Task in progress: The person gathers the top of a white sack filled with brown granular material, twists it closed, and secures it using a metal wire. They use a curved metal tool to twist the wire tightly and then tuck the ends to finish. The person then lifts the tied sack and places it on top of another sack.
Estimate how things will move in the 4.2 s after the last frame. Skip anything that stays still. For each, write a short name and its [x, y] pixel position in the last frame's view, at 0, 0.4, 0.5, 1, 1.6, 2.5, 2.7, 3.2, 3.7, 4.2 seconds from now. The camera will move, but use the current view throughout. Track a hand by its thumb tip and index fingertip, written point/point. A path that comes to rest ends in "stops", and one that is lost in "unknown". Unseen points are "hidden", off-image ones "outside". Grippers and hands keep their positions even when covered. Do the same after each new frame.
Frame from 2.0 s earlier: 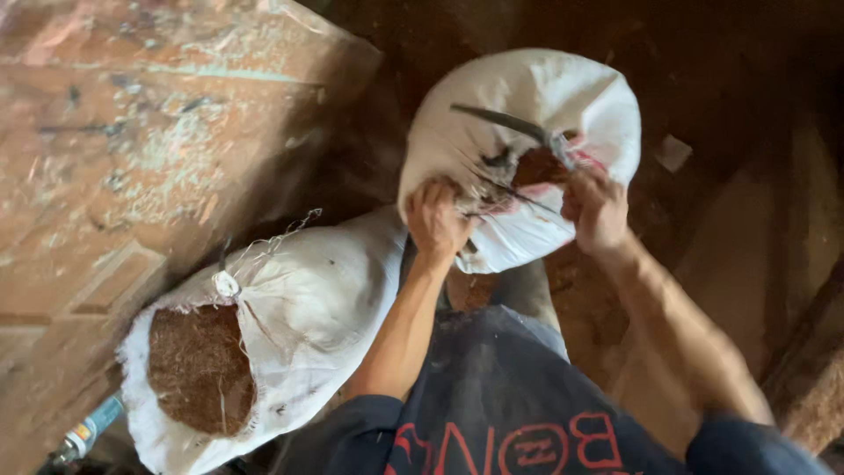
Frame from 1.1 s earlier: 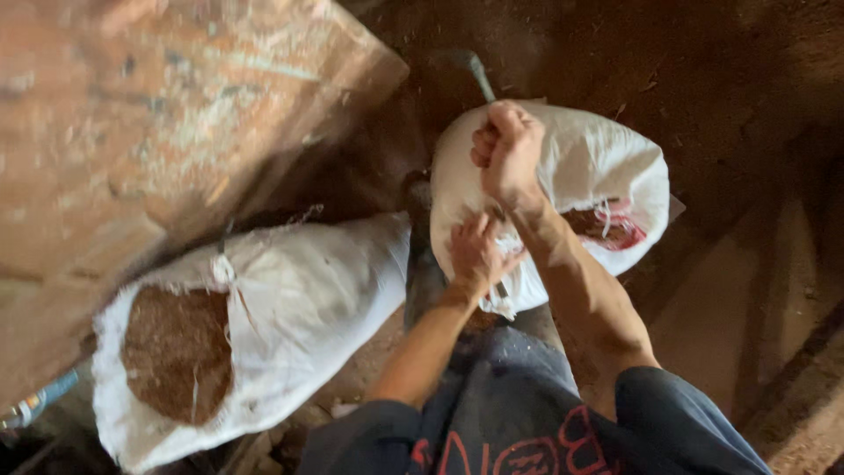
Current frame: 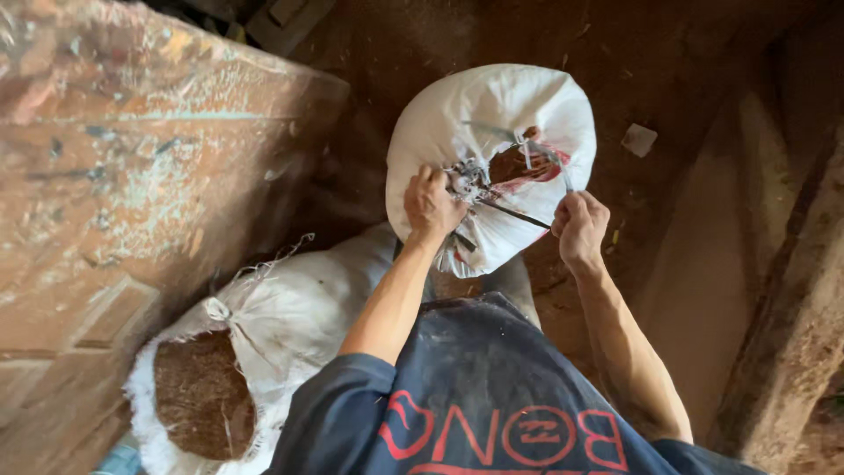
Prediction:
white sack with red trim: [491, 166] [506, 166] [511, 167] [520, 169] [520, 169] [514, 169] [523, 170] [522, 168] [520, 162] [515, 158]
dark flexible tying strip: [567, 185] [602, 216] [620, 235] [639, 263] [575, 225] [561, 214] [558, 220] [551, 228] [530, 236] [534, 225]
left hand: [464, 197]/[448, 181] [512, 202]/[498, 169] [526, 205]/[515, 169] [543, 216]/[513, 199] [547, 215]/[517, 219] [539, 217]/[514, 214] [546, 211]/[526, 203] [550, 210]/[529, 208] [528, 182]/[526, 194] [524, 189]/[525, 182]
right hand: [577, 199]/[572, 215] [599, 225]/[587, 236] [612, 240]/[600, 248] [633, 259]/[623, 263] [567, 234]/[555, 228] [544, 229]/[539, 230] [542, 225]/[538, 223] [525, 219]/[519, 207] [529, 216]/[524, 208] [530, 208]/[535, 210]

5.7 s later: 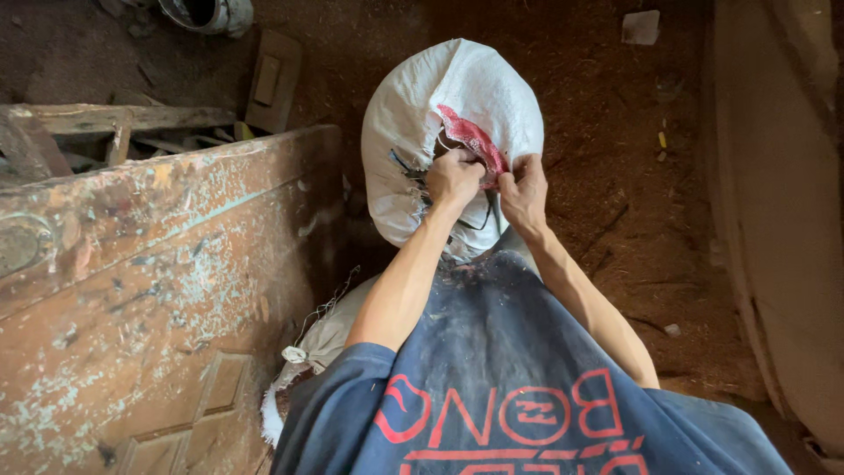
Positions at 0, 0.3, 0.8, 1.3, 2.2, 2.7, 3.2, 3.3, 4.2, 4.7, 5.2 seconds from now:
white sack with red trim: [452, 145] [453, 148] [452, 152] [452, 153] [434, 156] [431, 149] [426, 153] [432, 153] [449, 155] [446, 153] [442, 156]
dark flexible tying strip: [489, 205] [487, 199] [483, 215] [483, 213] [455, 147] [401, 111] [467, 119] [514, 91] [439, 123] [423, 140] [423, 142]
left hand: [482, 165]/[476, 158] [486, 179]/[478, 165] [483, 175]/[479, 181] [481, 181]/[479, 182] [431, 167]/[383, 155] [455, 200]/[418, 174] [446, 176]/[411, 173] [441, 159]/[404, 160] [412, 170]/[408, 166] [407, 177]/[407, 175] [404, 177]/[406, 172]
right hand: [509, 172]/[516, 166] [506, 175]/[516, 163] [500, 178]/[510, 165] [502, 179]/[510, 167] [466, 159]/[466, 156] [409, 112]/[408, 119] [472, 86]/[470, 107] [501, 69]/[492, 101] [448, 140]/[447, 150] [431, 154]/[434, 157] [428, 152]/[433, 157]

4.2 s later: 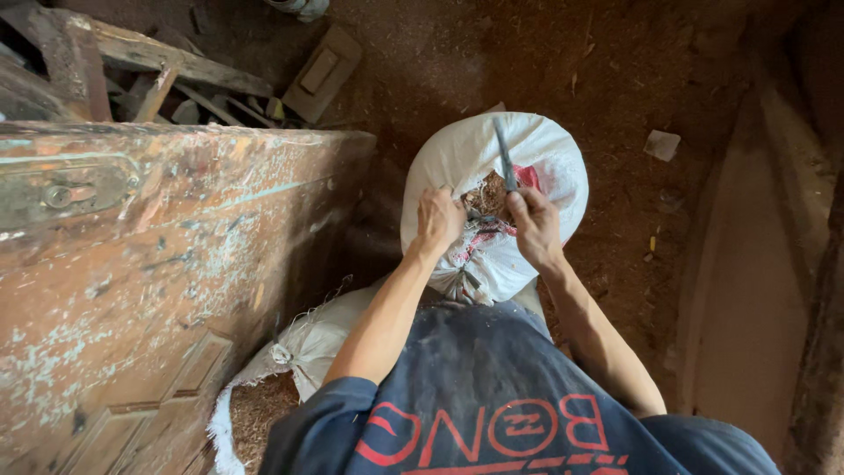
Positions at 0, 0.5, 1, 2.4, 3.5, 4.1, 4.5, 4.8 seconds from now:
dark flexible tying strip: [509, 178] [481, 184] [478, 184] [480, 210] [470, 212] [461, 208] [465, 225] [460, 227]
left hand: [453, 203]/[451, 198] [447, 208]/[446, 206] [445, 207]/[447, 203] [470, 218]/[470, 207] [460, 190]/[446, 179] [462, 199]/[453, 188] [450, 194]/[448, 192] [448, 191]/[448, 193]
right hand: [512, 197]/[505, 204] [484, 200]/[484, 202] [480, 195]/[481, 200] [482, 193]/[466, 193] [472, 196]/[458, 190] [480, 188]/[459, 194] [474, 206]/[464, 210] [465, 211]/[456, 209]

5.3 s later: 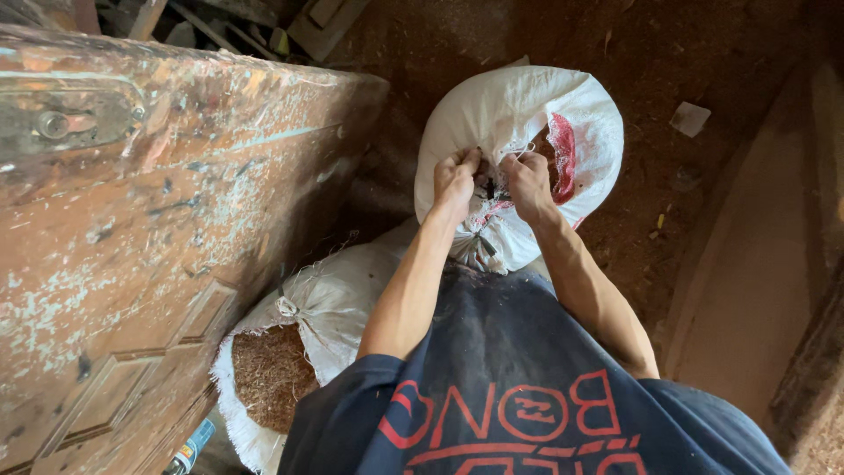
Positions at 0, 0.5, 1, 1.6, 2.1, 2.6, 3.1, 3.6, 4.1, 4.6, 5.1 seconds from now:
dark flexible tying strip: [488, 185] [483, 165] [478, 159] [478, 151] [475, 149] [473, 150] [479, 149] [473, 144] [443, 113] [507, 104] [409, 69]
left hand: [477, 150]/[484, 153] [475, 152]/[470, 144] [475, 154]/[477, 150] [467, 152]/[470, 148] [472, 156]/[467, 151] [467, 154]/[468, 159] [479, 155]/[478, 153] [473, 156]/[463, 153] [446, 116]/[448, 115] [497, 140]/[467, 98] [524, 215]/[502, 188]
right hand: [506, 159]/[497, 165] [509, 154]/[499, 152] [505, 156]/[492, 141] [514, 145]/[503, 131] [507, 152]/[499, 133] [508, 148]/[501, 126] [510, 147]/[503, 131] [514, 144]/[506, 128] [547, 143]/[543, 139] [499, 124]/[492, 128] [425, 85]/[425, 91]

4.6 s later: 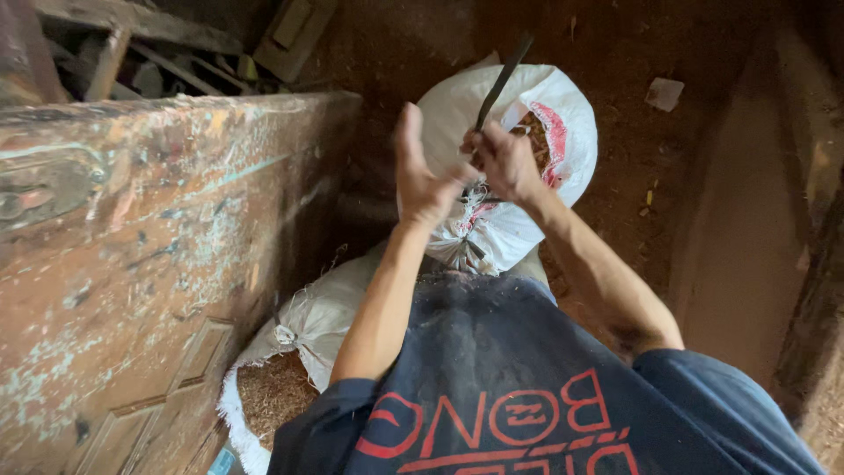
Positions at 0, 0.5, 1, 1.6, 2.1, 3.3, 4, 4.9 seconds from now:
white sack with red trim: [504, 165] [492, 158] [481, 166] [512, 172] [517, 178] [497, 184] [485, 174] [516, 169]
dark flexible tying strip: [483, 119] [379, 90] [443, 88] [613, 161] [638, 195] [581, 136] [570, 144] [632, 154]
left hand: [477, 167]/[441, 122] [514, 221]/[489, 196] [520, 189]/[464, 166] [535, 187]/[513, 157] [536, 193]/[523, 167] [519, 124]/[502, 129] [534, 158]/[533, 152] [555, 172]/[553, 166]
right hand: [478, 139]/[471, 144] [398, 104]/[399, 111] [444, 88]/[452, 113] [615, 166]/[618, 188] [641, 193]/[636, 217] [559, 135]/[566, 148] [563, 158]/[556, 168] [600, 166]/[593, 157]

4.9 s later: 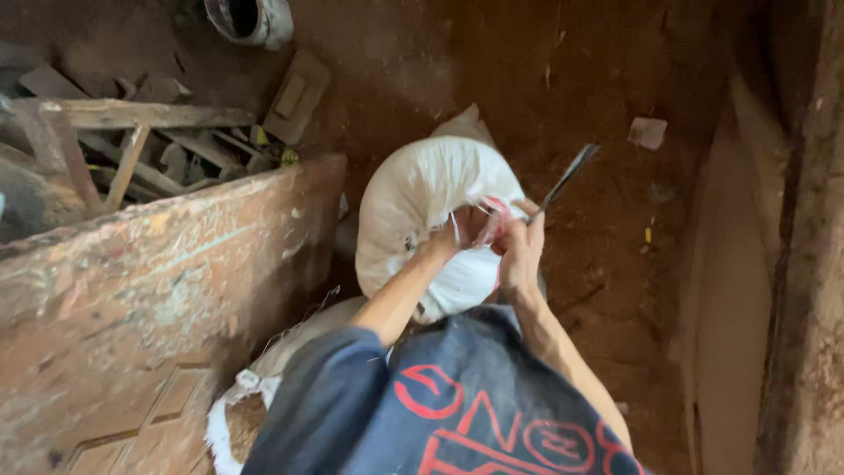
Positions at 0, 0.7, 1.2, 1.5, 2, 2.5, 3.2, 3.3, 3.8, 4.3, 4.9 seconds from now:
white sack with red trim: [442, 224] [443, 222] [442, 227] [438, 222] [419, 226] [409, 202] [420, 205] [425, 212] [428, 218] [419, 212] [410, 202]
dark flexible tying strip: [541, 208] [543, 231] [543, 233] [531, 244] [515, 154] [392, 115] [370, 118] [368, 120] [435, 139] [508, 159] [371, 165]
left hand: [488, 222]/[489, 214] [476, 183]/[479, 158] [490, 237]/[435, 174] [450, 160]/[448, 151] [410, 191]/[422, 195] [494, 218]/[487, 208] [478, 174]/[469, 181] [482, 154]/[467, 172] [442, 110]/[447, 135] [422, 167]/[424, 199] [501, 206]/[489, 203]
right hand: [510, 222]/[506, 212] [536, 230]/[529, 250] [537, 232]/[532, 253] [526, 245]/[523, 272] [507, 155]/[516, 171] [387, 131]/[392, 136] [369, 125]/[373, 140] [365, 130]/[369, 145] [384, 230]/[390, 228] [510, 146]/[511, 166] [371, 170]/[380, 179]

